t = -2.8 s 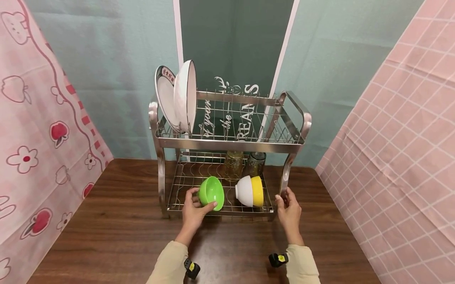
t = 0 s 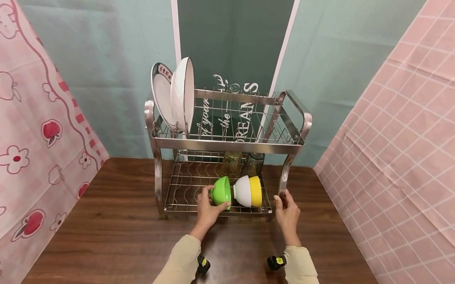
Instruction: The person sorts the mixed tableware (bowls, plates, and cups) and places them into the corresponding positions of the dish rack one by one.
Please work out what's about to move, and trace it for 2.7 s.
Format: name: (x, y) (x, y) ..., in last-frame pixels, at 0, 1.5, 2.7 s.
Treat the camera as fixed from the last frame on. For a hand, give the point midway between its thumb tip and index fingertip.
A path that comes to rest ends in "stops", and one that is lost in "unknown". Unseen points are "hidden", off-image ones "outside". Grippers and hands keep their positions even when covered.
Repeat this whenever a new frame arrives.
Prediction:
left hand: (226, 197) (238, 196) unknown

